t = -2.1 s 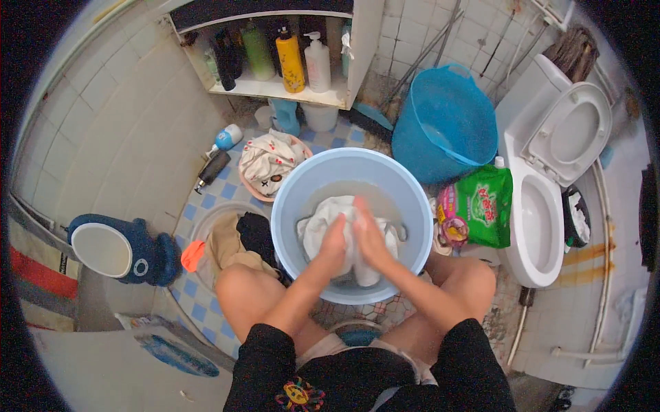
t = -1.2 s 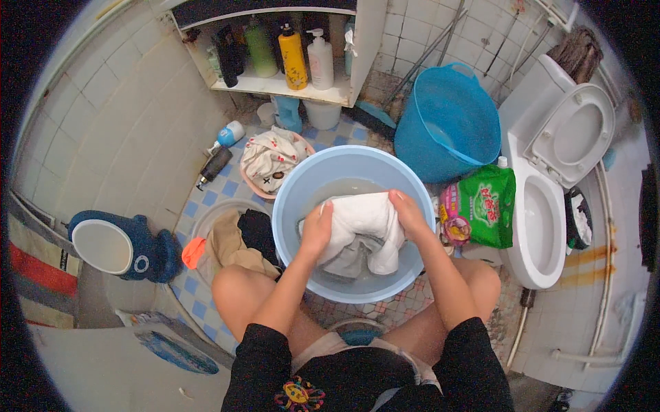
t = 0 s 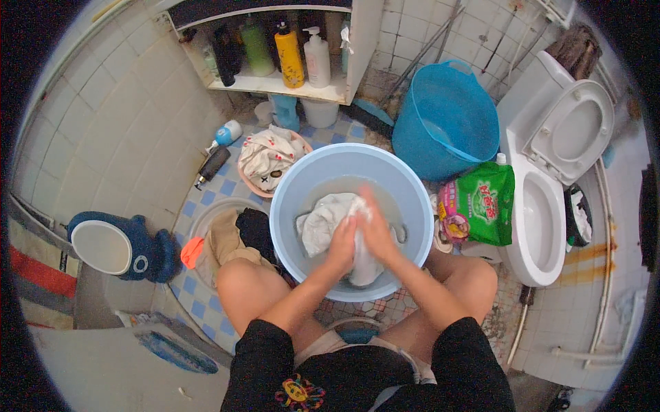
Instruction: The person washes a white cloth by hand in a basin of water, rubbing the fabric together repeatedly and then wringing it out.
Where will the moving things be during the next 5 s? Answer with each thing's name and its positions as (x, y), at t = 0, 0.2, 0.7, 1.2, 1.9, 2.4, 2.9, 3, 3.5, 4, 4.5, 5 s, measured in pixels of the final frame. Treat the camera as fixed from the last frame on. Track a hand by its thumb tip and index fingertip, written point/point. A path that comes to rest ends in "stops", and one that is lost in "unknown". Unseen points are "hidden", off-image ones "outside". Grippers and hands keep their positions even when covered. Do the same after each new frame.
white cloth: (342, 231) (346, 233) (348, 230) (342, 233) (341, 233) (351, 238) (361, 236) (364, 234) (356, 235) (365, 237) stops
left hand: (347, 219)/(355, 209) (330, 209)/(335, 205) (337, 213)/(344, 204) (345, 223)/(353, 214) (372, 264)/(376, 253) (351, 250)/(352, 242) (340, 239)/(338, 220) (340, 233)/(334, 212) (340, 227)/(341, 215) (363, 229)/(360, 215) (329, 206)/(327, 206) (350, 221)/(342, 216)
right hand: (354, 218)/(358, 193) (337, 232)/(335, 209) (335, 239)/(331, 216) (353, 222)/(351, 201) (380, 236)/(376, 232) (373, 227)/(366, 213) (393, 212)/(387, 200) (400, 208)/(392, 193) (381, 222)/(381, 199) (385, 223)/(375, 215) (375, 200)/(378, 200) (365, 213)/(368, 202)

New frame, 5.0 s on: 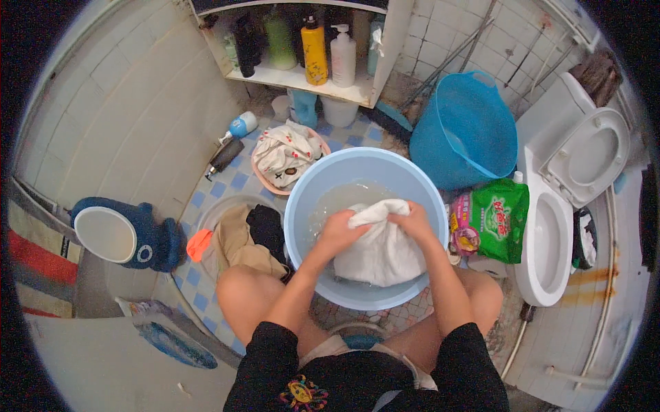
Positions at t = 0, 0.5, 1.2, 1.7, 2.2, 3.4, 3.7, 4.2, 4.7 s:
left hand: (370, 228)/(361, 222) (375, 224)/(378, 218) (359, 214)/(368, 212) (366, 217)/(373, 213) (354, 212)/(365, 211) (354, 212)/(366, 209) (333, 198)/(344, 199) (346, 199)/(352, 194) (355, 210)/(363, 207)
right hand: (383, 220)/(387, 209) (384, 212)/(386, 195) (374, 219)/(367, 206) (385, 209)/(380, 197) (371, 221)/(368, 205) (395, 200)/(385, 197) (384, 224)/(384, 220) (363, 225)/(368, 203) (366, 225)/(370, 201)

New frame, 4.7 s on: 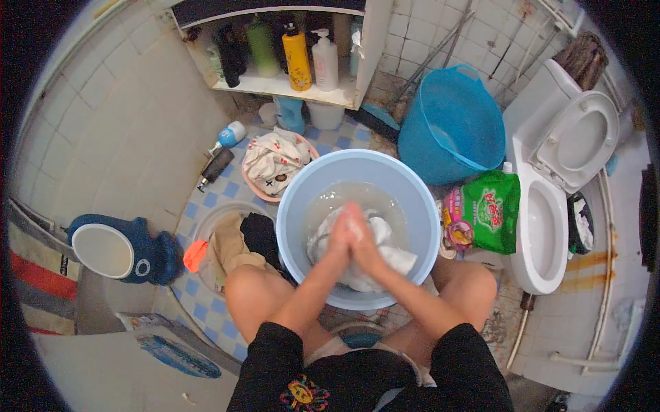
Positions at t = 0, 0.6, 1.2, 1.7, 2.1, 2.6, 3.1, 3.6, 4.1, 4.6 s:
white cloth: (361, 247) (370, 246) (368, 247) (369, 248) (364, 248) (372, 246) (370, 248) (366, 243) (372, 233) (382, 225)
left hand: (347, 211)/(355, 208) (350, 219)/(358, 213) (336, 217)/(346, 212) (351, 223)/(359, 219) (349, 224)/(358, 220) (356, 222)/(368, 219) (345, 215)/(356, 214) (329, 206)/(330, 213) (342, 223)/(332, 206) (350, 225)/(348, 216)
right hand: (358, 226)/(361, 202) (361, 223)/(364, 203) (350, 232)/(350, 211) (371, 214)/(370, 198) (368, 219)/(368, 202) (377, 208)/(377, 196) (361, 227)/(363, 206) (411, 187)/(401, 195) (398, 205)/(397, 208) (416, 190)/(405, 199)

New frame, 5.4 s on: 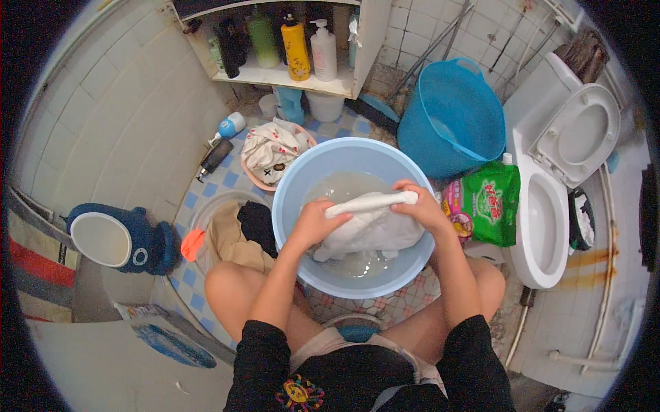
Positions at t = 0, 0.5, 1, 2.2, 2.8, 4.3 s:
white cloth: (369, 225) (360, 230) (363, 235) (361, 238) (354, 235) (362, 235)
left hand: (347, 217)/(340, 208) (340, 205)/(347, 198) (352, 208)/(359, 205) (350, 208)/(357, 205) (330, 203)/(340, 202) (345, 205)/(357, 205)
right hand: (392, 207)/(395, 197) (346, 214)/(348, 194) (361, 202)/(364, 187) (357, 206)/(358, 192) (335, 225)/(333, 206) (353, 213)/(355, 193)

